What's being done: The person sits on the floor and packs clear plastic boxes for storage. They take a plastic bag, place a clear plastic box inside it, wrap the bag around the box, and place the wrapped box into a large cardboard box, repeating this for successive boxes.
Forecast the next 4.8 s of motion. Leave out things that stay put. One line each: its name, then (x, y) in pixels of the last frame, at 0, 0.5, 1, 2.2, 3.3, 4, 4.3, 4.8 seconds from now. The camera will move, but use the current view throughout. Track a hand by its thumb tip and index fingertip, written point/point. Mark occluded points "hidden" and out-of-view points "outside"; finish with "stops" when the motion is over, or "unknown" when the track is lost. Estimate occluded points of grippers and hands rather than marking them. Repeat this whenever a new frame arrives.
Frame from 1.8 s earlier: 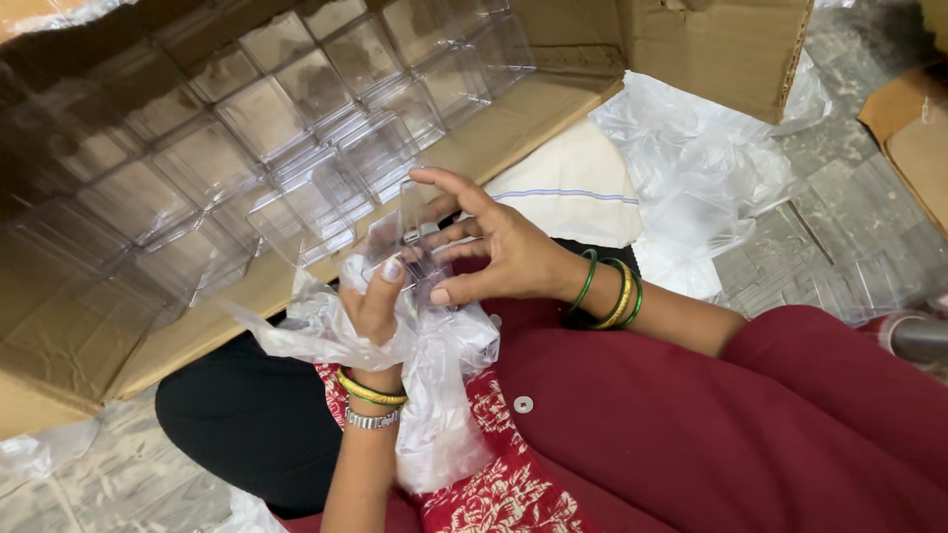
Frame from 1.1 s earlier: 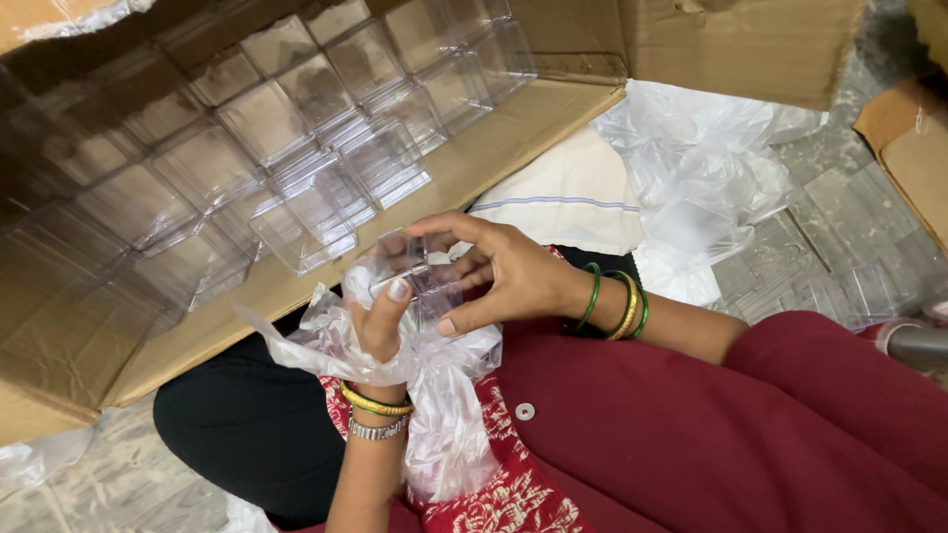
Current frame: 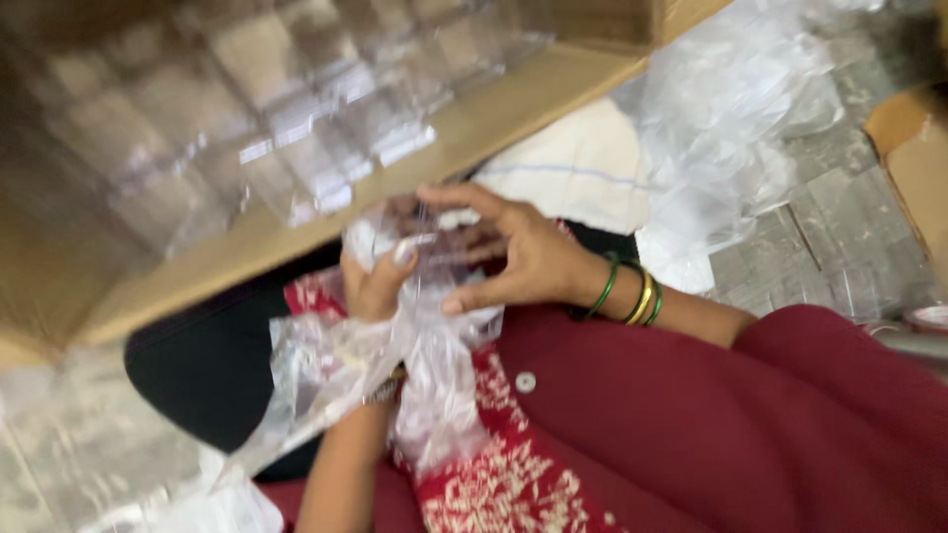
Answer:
bunch of thin plastic bags: (430, 363) (418, 370) (411, 292) (383, 287) (340, 259) (375, 288) (405, 321) (450, 271)
clear plastic box: (437, 255) (406, 244) (393, 120) (382, 123) stops
clear plastic box: (293, 181) (293, 181) (293, 181) (293, 181) (296, 154) (344, 187) (485, 243) (725, 92)
thin clear plastic bag: hidden hidden hidden (445, 267) (375, 199) (402, 246) (493, 240) (725, 87)
left hand: (407, 251)/(403, 195) (411, 256)/(393, 198) (342, 205)/(298, 182) (364, 233)/(340, 224) (262, 178)/(250, 185) (296, 216)/(293, 208) (370, 192)/(374, 205) (399, 174)/(399, 183)
right hand: (452, 309)/(425, 194) (441, 307)/(404, 188) (383, 167)/(399, 65) (420, 177)/(415, 169) (348, 131)/(319, 94) (375, 142)/(344, 112) (459, 216)/(434, 232) (771, 78)/(759, 94)

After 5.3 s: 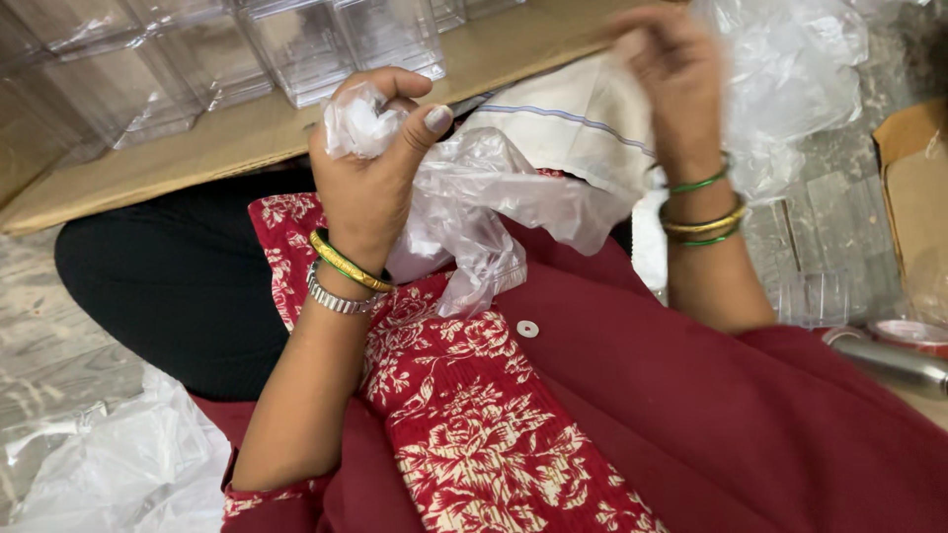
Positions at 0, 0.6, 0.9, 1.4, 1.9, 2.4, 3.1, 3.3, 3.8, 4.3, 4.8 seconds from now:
bunch of thin plastic bags: (452, 215) (410, 222) (432, 228) (438, 215) (415, 161) (399, 189) (375, 187) (373, 181) (391, 205) (373, 201) (366, 209)
clear plastic box: (388, 33) (388, 33) (388, 33) (388, 33) (421, 20) (469, 100) (707, 74) hidden hidden hidden hidden
thin clear plastic bag: (548, 200) (513, 156) (549, 128) (539, 100) (447, 9) (476, 111) (715, 66) (680, 73) hidden hidden hidden
thin clear plastic bag: hidden hidden hidden hidden hidden hidden hidden hidden (360, 237) (293, 208) (402, 100)
left hand: (448, 117)/(424, 89) (364, 107)/(349, 96) (405, 127)/(394, 114) (405, 97)/(409, 114) (364, 4)/(351, 11) (372, 36)/(396, 48) (374, 106)/(356, 64) (370, 92)/(368, 68) (415, 131)/(399, 100) (333, 124)/(330, 121) (325, 62)/(333, 57)
right hand: (626, 53)/(626, 40) (507, 132)/(472, 116) (502, 134)/(463, 85) (542, 20)/(500, 16) outside (521, 37)/(473, 49) (822, 44)/(796, 53) (801, 44)/(805, 36) (414, 132)/(412, 106) (418, 84)/(418, 101) (468, 1)/(469, 14)

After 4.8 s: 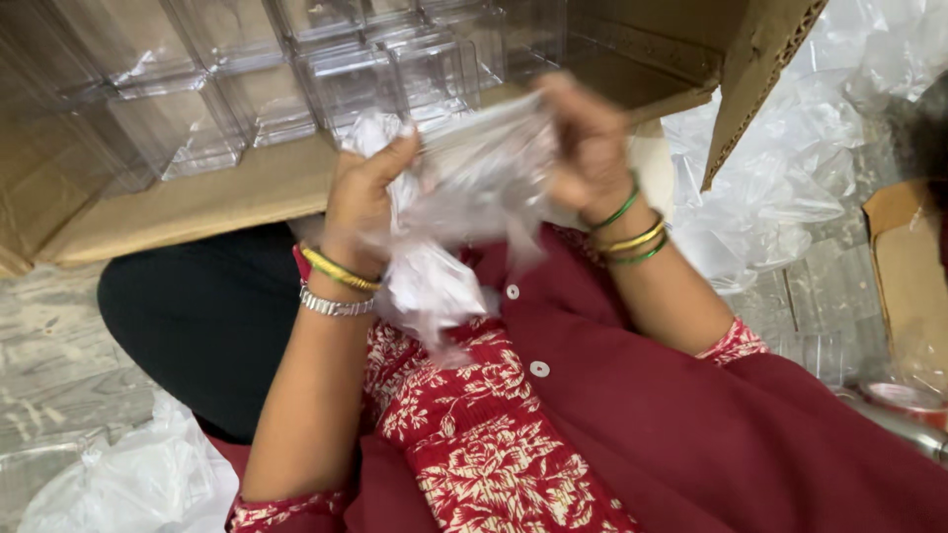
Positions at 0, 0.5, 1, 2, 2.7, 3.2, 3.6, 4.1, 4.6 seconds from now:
bunch of thin plastic bags: (427, 274) (432, 221) (420, 246) (440, 284) (453, 255) (451, 255) (397, 240) (429, 287) (408, 275)
clear plastic box: (355, 89) (398, 85) (440, 120) (563, 287) hidden hidden hidden hidden hidden
thin clear plastic bag: (474, 175) (434, 91) (446, 120) (563, 295) hidden hidden hidden hidden hidden
thin clear plastic bag: hidden hidden hidden hidden hidden hidden hidden (460, 196) (441, 242)
left hand: (406, 136)/(411, 129) (400, 89)/(386, 92) (407, 118)/(416, 123) (490, 184)/(478, 197) (439, 154)/(430, 115) (302, 147)/(400, 90) (389, 197)/(355, 113) (430, 222)/(388, 125) (390, 162)/(373, 160)
right hand: (551, 94)/(548, 103) (457, 81)/(444, 41) (513, 101)/(486, 71) (590, 281)/(539, 255) (750, 107)/(796, 138) (557, 223)/(553, 217) (419, 254)/(427, 236) (441, 126)/(464, 126) (423, 170)/(425, 163)

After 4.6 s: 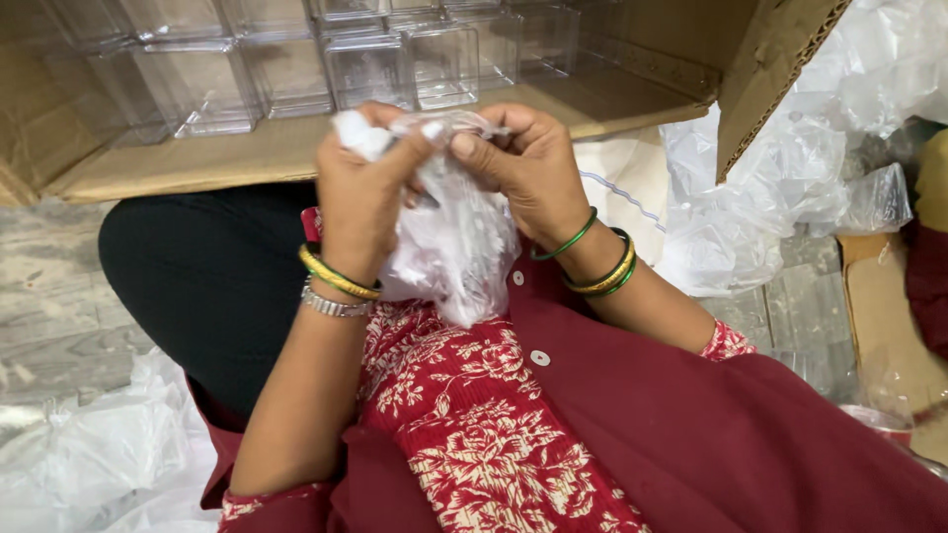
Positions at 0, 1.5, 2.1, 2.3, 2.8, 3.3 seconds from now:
bunch of thin plastic bags: (437, 244) (382, 208) (397, 226) (414, 241) (425, 240) (353, 218)
clear plastic box: (370, 71) (381, 82) (435, 113) (508, 199) (722, 197) hidden
thin clear plastic bag: (471, 215) (432, 82) (506, 124) (516, 202) (726, 197) hidden
left hand: (433, 134)/(416, 132) (343, 61)/(326, 63) (377, 95)/(393, 110) (417, 108)/(431, 121) (407, 155)/(402, 111) (290, 146)/(285, 92)
right hand: (464, 143)/(464, 139) (406, 53)/(416, 39) (478, 85)/(458, 56) (513, 167)/(483, 160) (773, 186)/(760, 187) (810, 158)/(848, 144)

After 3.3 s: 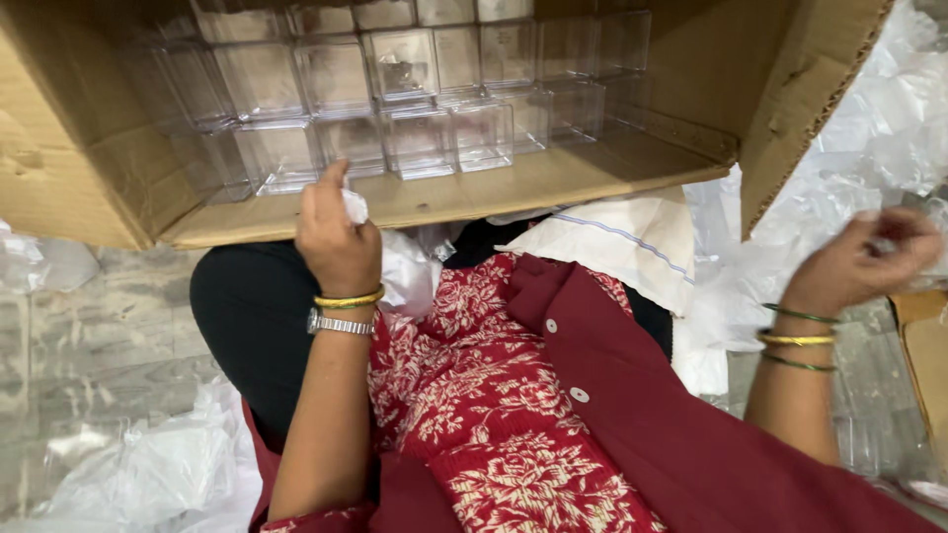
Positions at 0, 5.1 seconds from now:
large cardboard box: (430, 92) (400, 102)
left hand: (354, 207)/(354, 164) (369, 192)/(366, 190)
right hand: (846, 218)/(883, 205) (380, 78)/(395, 69)

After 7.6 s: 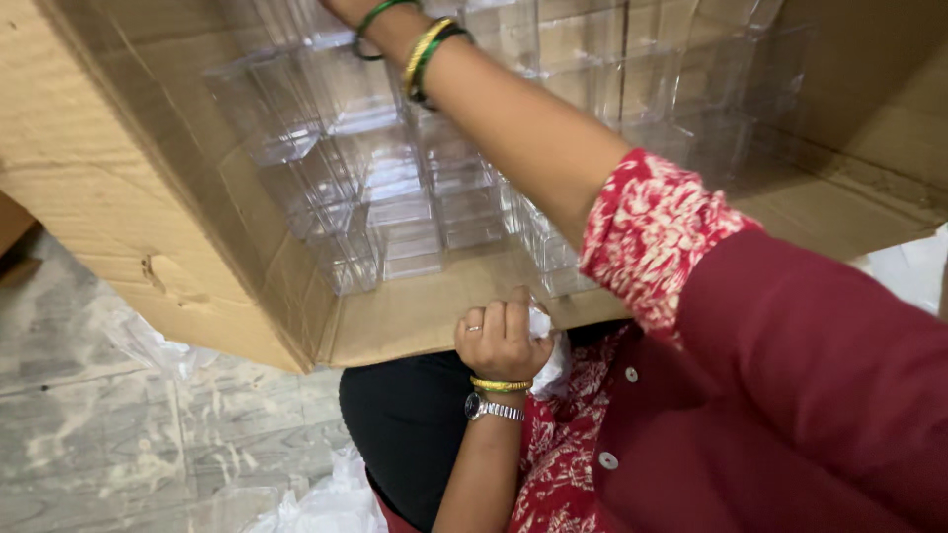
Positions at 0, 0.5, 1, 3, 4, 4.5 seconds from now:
clear plastic box: hidden hidden (451, 168) (448, 222) (485, 266) (485, 266)
large cardboard box: (489, 141) (470, 204) (479, 217) (466, 214) (471, 175) (477, 190)

